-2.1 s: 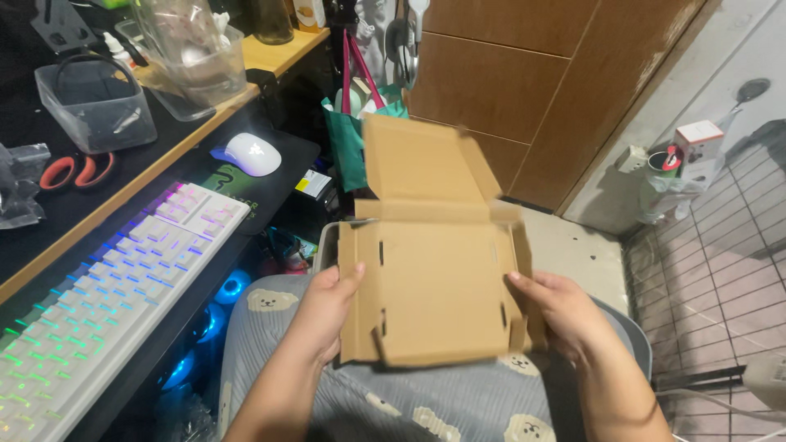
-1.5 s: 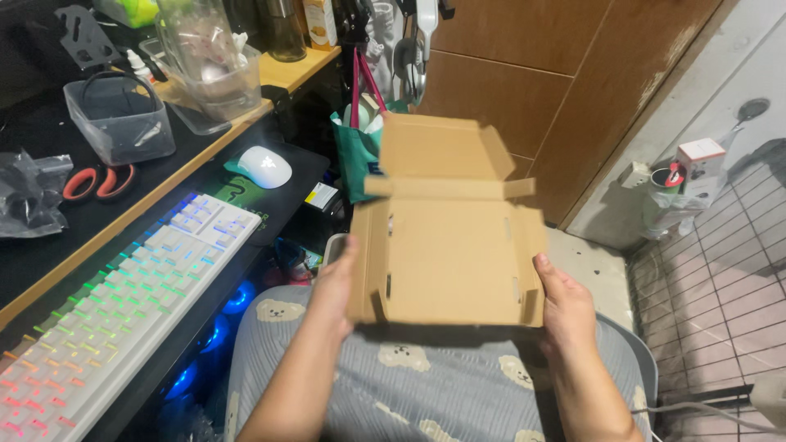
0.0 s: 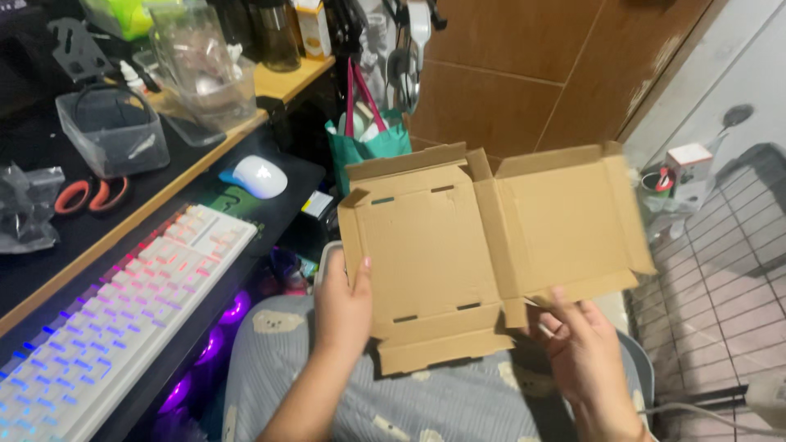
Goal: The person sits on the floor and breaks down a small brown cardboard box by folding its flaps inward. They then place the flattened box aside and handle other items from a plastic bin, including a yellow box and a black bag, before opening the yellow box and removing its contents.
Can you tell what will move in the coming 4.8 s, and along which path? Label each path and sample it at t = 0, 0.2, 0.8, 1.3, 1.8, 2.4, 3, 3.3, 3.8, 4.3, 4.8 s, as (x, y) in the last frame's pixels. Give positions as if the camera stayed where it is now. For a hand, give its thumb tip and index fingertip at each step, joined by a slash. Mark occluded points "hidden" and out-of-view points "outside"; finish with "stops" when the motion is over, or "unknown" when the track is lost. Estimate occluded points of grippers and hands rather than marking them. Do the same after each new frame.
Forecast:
small brown cardboard box: (481, 252) (479, 261) (477, 330) (488, 352) (496, 351) (491, 365) (489, 358) (488, 352) (484, 346) (476, 329) (435, 309)
left hand: (366, 259)/(360, 255) (362, 259)/(356, 257) (371, 306)/(375, 303) (382, 315)/(386, 316) (517, 319)/(513, 299) (452, 299)/(440, 264) (357, 431)/(372, 341) (388, 333)/(384, 291) (373, 298)/(380, 273) (455, 292)/(450, 283) (381, 283)/(387, 269)
right hand: (565, 293)/(554, 292) (516, 308)/(512, 305) (651, 323)/(660, 328) (528, 340)/(565, 304) (545, 332)/(561, 300) (543, 334)/(585, 304) (543, 331)/(583, 300) (546, 332)/(588, 303) (597, 335)/(630, 336) (495, 301)/(487, 289) (471, 293)/(486, 258)

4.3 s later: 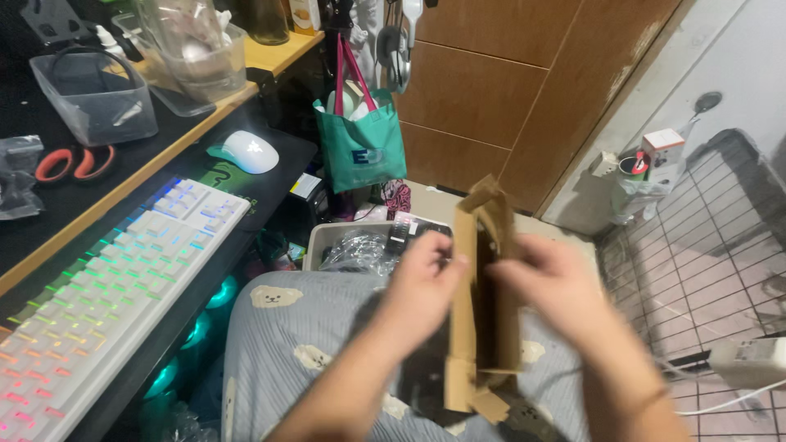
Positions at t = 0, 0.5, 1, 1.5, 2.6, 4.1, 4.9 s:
small brown cardboard box: (484, 297) (444, 277) (457, 289) (433, 281) (450, 287) (457, 279) (454, 277)
left hand: (463, 261)/(457, 253) (388, 253)/(393, 240) (412, 278)/(415, 269) (387, 274)/(391, 265) (406, 277)/(412, 266) (384, 235)/(389, 223) (371, 232)/(421, 231)
right hand: (502, 269)/(493, 258) (481, 260)/(496, 225) (506, 278)/(492, 276) (505, 276)/(486, 281) (506, 261)/(499, 249) (508, 262)/(501, 250) (505, 255)/(494, 245)

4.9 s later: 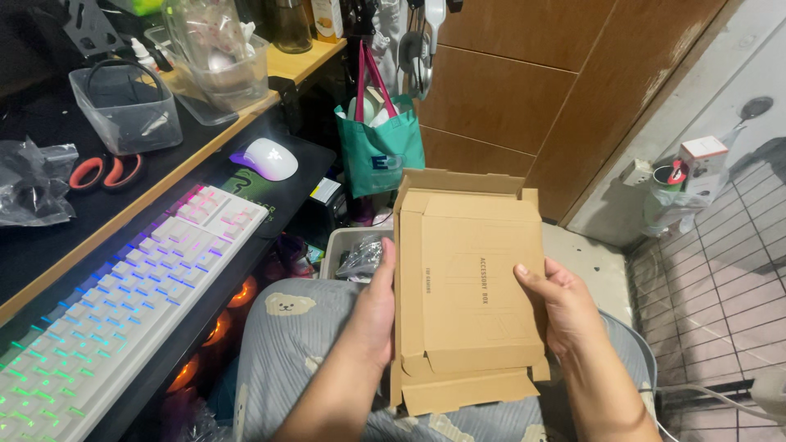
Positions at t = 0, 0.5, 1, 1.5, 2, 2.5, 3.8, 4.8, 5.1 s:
small brown cardboard box: (469, 289) (459, 284) (450, 309) (451, 294) (456, 294) (448, 290) (466, 271) (444, 287) (453, 286)
left hand: (385, 242)/(436, 241) (384, 239)/(404, 245) (384, 232)/(384, 220) (401, 242)/(385, 227) (380, 239)/(376, 221) (370, 241)/(365, 233) (389, 233)/(388, 234) (403, 241)/(365, 219) (387, 234)/(390, 211)
right hand: (522, 268)/(512, 257) (514, 271)/(505, 258) (508, 279)/(497, 264) (504, 277)/(497, 261) (509, 278)/(502, 262) (496, 279)/(492, 260) (520, 256)/(516, 234) (490, 278)/(489, 254) (503, 276)/(500, 254)

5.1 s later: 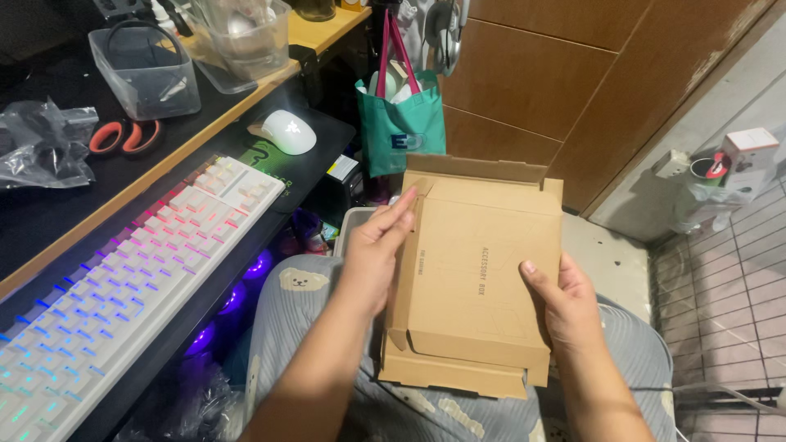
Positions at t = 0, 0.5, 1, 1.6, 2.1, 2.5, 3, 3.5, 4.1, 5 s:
small brown cardboard box: (474, 274) (470, 279) (459, 279) (454, 281) (452, 273) (430, 220) (447, 256) (438, 235) (441, 228) (425, 215)
left hand: (408, 216)/(412, 192) (416, 224)/(437, 225) (417, 234)/(428, 229) (410, 235)/(421, 230) (410, 230)/(420, 224) (388, 198)/(392, 194) (401, 220)/(410, 215) (400, 213)/(406, 212) (394, 212)/(404, 205) (374, 202)/(379, 189)
right hand: (527, 267)/(525, 243) (527, 266)/(520, 242) (512, 266)/(504, 250) (530, 256)/(514, 252) (529, 231)/(522, 230) (430, 330)/(439, 317) (435, 337)/(427, 318) (433, 322)/(444, 293) (431, 311)/(428, 294) (442, 298)/(535, 235)

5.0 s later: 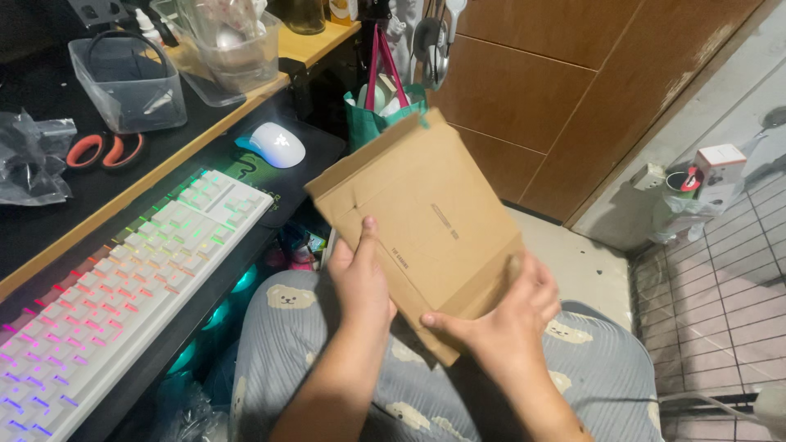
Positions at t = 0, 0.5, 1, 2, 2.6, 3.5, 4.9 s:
small brown cardboard box: (418, 233) (419, 228) (384, 309) (412, 305) (413, 304) (413, 302) (408, 291)
left hand: (367, 220)/(372, 207) (367, 246)/(364, 230) (319, 310)/(328, 287) (352, 302)/(367, 298) (353, 304)/(366, 298) (355, 303)/(362, 288) (390, 348)/(362, 268)
right hand: (435, 316)/(525, 253) (442, 309)/(450, 287) (445, 359)/(441, 297) (478, 309)/(473, 282) (478, 312)/(473, 282) (468, 372)/(485, 292) (466, 347)/(467, 346)

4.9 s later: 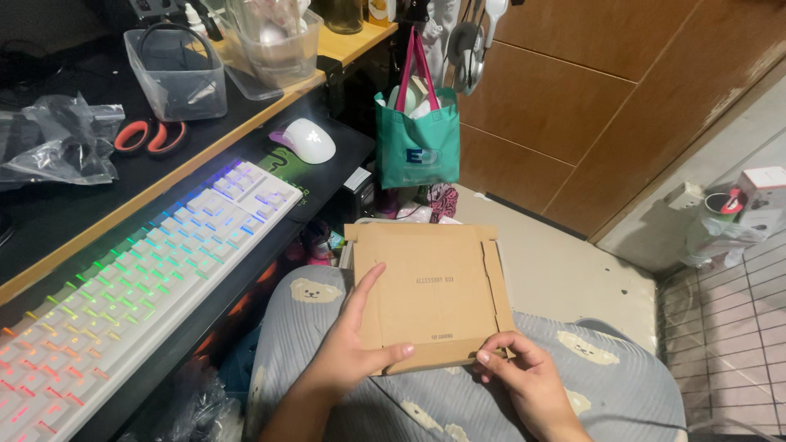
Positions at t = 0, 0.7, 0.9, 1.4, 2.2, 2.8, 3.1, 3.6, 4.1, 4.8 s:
small brown cardboard box: (430, 296) (424, 289) (417, 288) (412, 292) (407, 292) (411, 292) (405, 295) (415, 283) (409, 272) (414, 283)
left hand: (409, 352)/(386, 269) (405, 339)/(376, 262) (382, 333)/(367, 261) (379, 344)/(369, 265) (376, 338)/(364, 261) (377, 340)/(366, 261) (373, 338)/(361, 260) (368, 332)/(353, 257) (387, 326)/(356, 258) (390, 322)/(368, 263)
right hand: (484, 358)/(485, 357) (486, 352)/(498, 334) (495, 347)/(505, 318) (481, 344)/(492, 320) (473, 356)/(487, 315) (472, 347)/(489, 317) (469, 346)/(486, 320) (515, 329)/(524, 312) (418, 383)/(433, 341) (406, 382)/(395, 365)

